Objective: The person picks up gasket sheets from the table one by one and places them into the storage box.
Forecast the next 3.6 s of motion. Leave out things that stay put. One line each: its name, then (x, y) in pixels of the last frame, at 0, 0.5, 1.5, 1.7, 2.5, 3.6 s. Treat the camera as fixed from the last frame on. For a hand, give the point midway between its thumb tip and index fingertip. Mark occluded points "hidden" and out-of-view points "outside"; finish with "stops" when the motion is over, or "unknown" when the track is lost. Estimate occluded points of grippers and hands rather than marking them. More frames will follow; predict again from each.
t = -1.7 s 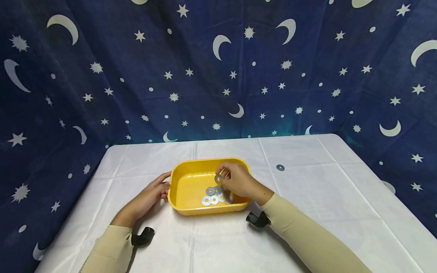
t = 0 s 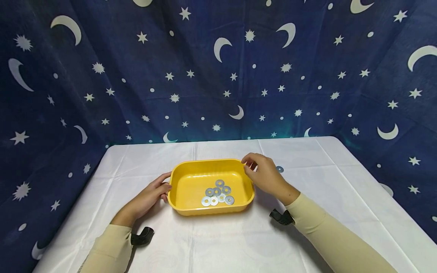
round silver metal washer: (280, 169) (280, 169) (280, 168) (279, 170) (271, 167) (205, 184)
right hand: (245, 166) (268, 164) (282, 170) (282, 172) (274, 166) (208, 183)

